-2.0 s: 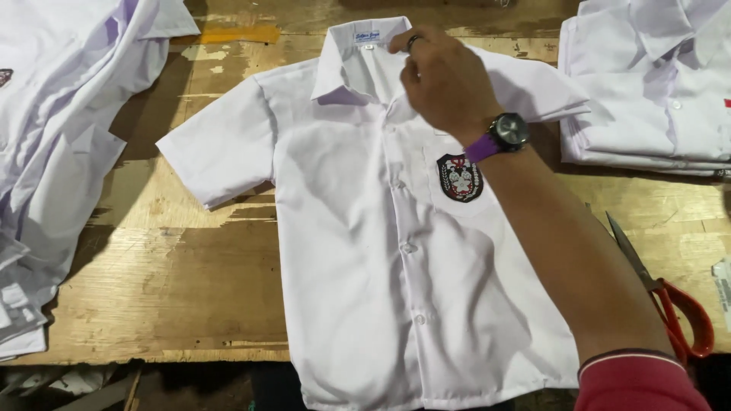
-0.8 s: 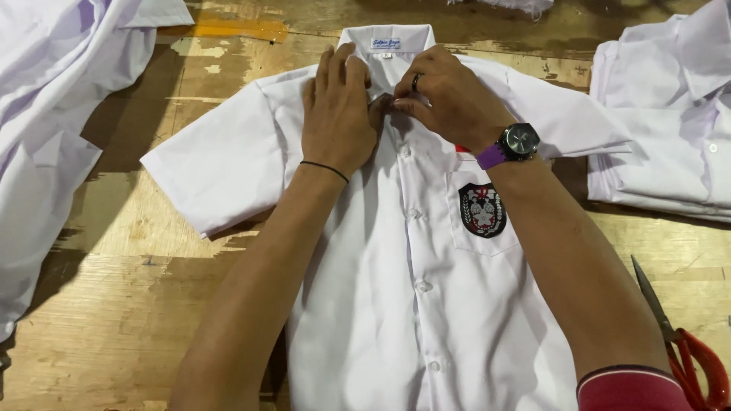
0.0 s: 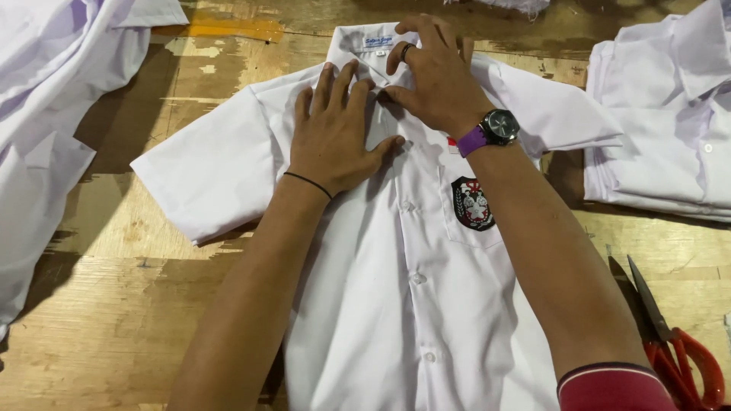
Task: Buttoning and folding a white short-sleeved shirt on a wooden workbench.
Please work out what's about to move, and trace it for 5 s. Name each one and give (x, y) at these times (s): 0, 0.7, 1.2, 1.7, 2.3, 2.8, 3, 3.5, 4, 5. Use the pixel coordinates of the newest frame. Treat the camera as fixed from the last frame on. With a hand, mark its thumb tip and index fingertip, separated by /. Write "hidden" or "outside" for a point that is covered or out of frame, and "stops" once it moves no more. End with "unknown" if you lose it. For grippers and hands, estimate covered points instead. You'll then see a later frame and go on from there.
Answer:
left hand: (400, 136)/(369, 88) (403, 143)/(365, 88) (398, 142)/(386, 99) (397, 141)/(386, 94) (361, 106)/(357, 74) (340, 64)/(329, 67) (344, 39)/(331, 43) (338, 12)/(342, 27) (339, 17)/(338, 49) (342, 78)/(334, 34)
right hand: (388, 94)/(395, 78) (387, 94)/(390, 89) (381, 92)/(386, 81) (386, 82)/(387, 84) (417, 59)/(435, 24) (462, 69)/(474, 48) (468, 59)/(489, 55) (456, 103)/(426, 75) (393, 91)/(400, 79) (501, 50)/(507, 33)

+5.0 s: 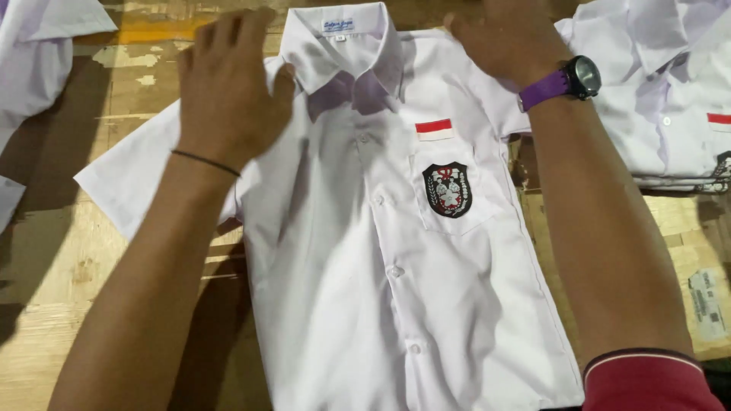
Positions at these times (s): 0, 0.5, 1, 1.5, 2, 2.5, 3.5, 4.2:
white short-sleeved shirt: (386, 217) (407, 180) (466, 73) (363, 265) (375, 306) (363, 238) (360, 245) (320, 277)

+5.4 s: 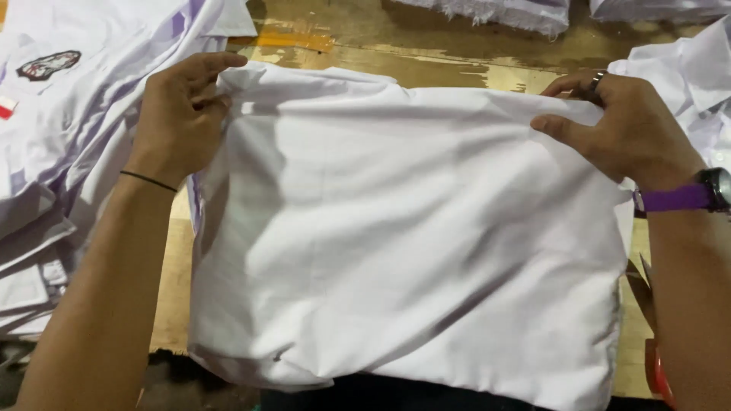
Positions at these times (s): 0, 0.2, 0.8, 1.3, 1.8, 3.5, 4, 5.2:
white short-sleeved shirt: (400, 234) (399, 223) (401, 217) (393, 216) (380, 207) (395, 181) (395, 206) (389, 222)
left hand: (219, 103)/(247, 70) (235, 92)/(276, 47) (286, 52)/(268, 62) (244, 160)/(228, 145) (216, 164)/(191, 136) (51, 249)/(76, 204) (154, 361)/(153, 321) (221, 150)/(196, 153)
right hand: (537, 122)/(552, 99) (522, 115)/(558, 118) (502, 107)/(535, 97) (523, 241)/(545, 192) (541, 279)/(562, 227) (706, 227)/(708, 203) (597, 346)/(584, 327) (607, 248)/(603, 234)

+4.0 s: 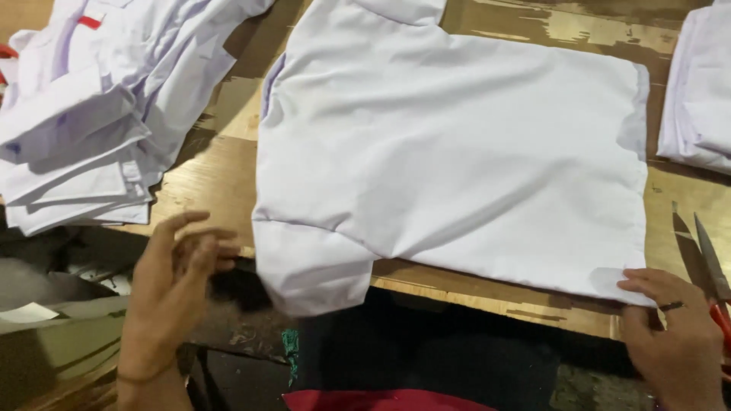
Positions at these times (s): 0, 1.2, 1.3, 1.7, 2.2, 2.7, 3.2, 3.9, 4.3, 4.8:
left hand: (220, 246)/(219, 217) (289, 65)/(262, 72) (305, 62)/(276, 73) (290, 65)/(282, 82) (338, 9)/(308, 22) outside/(323, 3) outside (446, 58)/(412, 14) (432, 159)/(436, 96) (327, 262)/(323, 207)
right hand: (638, 302)/(626, 283) (668, 198)/(666, 184) (655, 132)/(653, 134) (603, 71)/(604, 71) (615, 72)/(612, 70) (629, 73)/(617, 65) (634, 72)/(621, 58) (570, 71)/(594, 55) (565, 148)/(583, 109) (565, 274)/(578, 220)

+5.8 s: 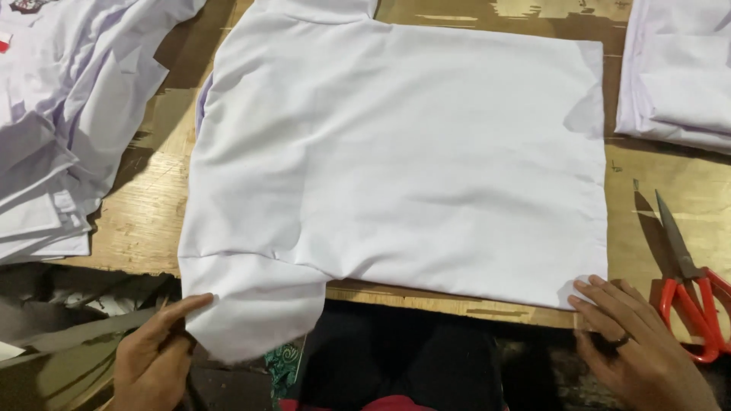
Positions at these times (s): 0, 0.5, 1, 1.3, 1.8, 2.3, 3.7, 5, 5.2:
white short-sleeved shirt: (391, 158) (401, 162) (393, 163) (384, 157) (390, 133) (401, 120) (404, 145) stops
left hand: (185, 339)/(208, 298) (232, 286)/(248, 262) (218, 325)/(239, 265) (212, 273)/(236, 254) (183, 178)/(205, 171) (210, 126)/(204, 143) (213, 229)/(222, 191) (211, 184)/(206, 185) (205, 185)/(207, 192)
right hand: (575, 334)/(567, 295) (587, 328)/(583, 292) (592, 342)/(591, 307) (592, 340)/(588, 304) (670, 220)/(656, 216) (627, 169)/(620, 160) (615, 229)/(625, 209) (342, 141)/(357, 121) (329, 134)/(346, 131)

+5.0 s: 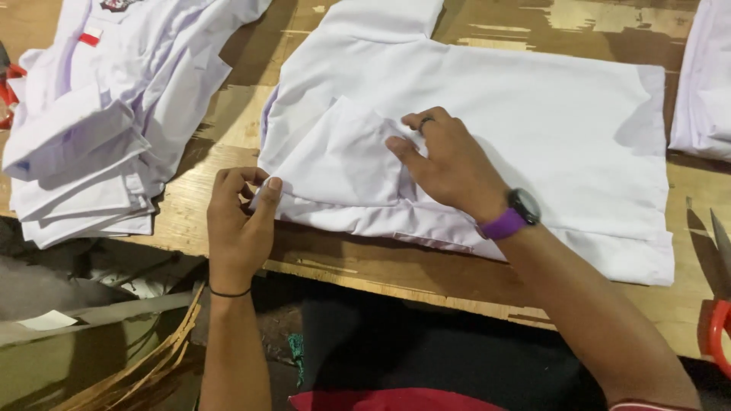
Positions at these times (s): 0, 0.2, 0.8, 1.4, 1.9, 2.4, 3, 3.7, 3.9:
white short-sleeved shirt: (457, 154) (456, 152) (447, 155) (442, 151) (453, 157) (452, 152) (453, 166) (462, 153) (462, 149)
left hand: (274, 177)/(267, 178) (268, 178)/(267, 184) (284, 152)/(257, 137) (244, 119)/(237, 127) outside/(321, 15) outside/(313, 12) (305, 12)/(305, 20) outside outside/(298, 5)
right hand: (399, 143)/(411, 125) (384, 136)/(397, 134) (302, 79)/(291, 70) (391, 16)/(377, 16) (602, 74)/(608, 69) (635, 72)/(625, 63) (646, 117)/(642, 113) (644, 80)/(640, 77) (644, 89)/(644, 86)

